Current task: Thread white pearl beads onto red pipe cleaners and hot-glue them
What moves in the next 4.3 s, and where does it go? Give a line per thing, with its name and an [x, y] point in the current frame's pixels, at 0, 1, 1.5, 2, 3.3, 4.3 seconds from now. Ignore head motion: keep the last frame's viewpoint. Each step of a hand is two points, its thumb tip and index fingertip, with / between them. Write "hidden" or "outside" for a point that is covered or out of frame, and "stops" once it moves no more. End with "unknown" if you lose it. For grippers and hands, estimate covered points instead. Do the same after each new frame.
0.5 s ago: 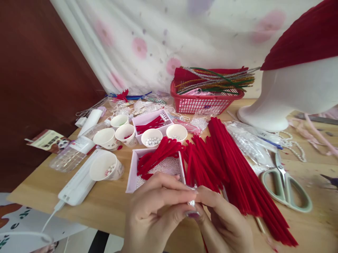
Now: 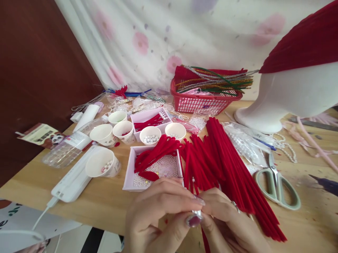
red pipe cleaner with white pearls: [198, 214] [201, 218] [196, 208] [208, 194] [209, 212] [209, 216]
left hand: [197, 213]/[206, 210] [197, 216]/[211, 210] [193, 209]/[200, 206] [166, 197]/[177, 214] [207, 211]/[219, 211] [215, 217]/[221, 204]

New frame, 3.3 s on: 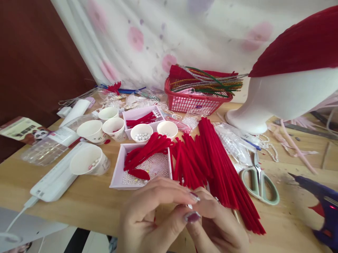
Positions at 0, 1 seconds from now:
left hand: [191, 207]/[201, 205] [197, 211]/[202, 198]
right hand: [182, 210]/[182, 217] [191, 223]/[180, 216]

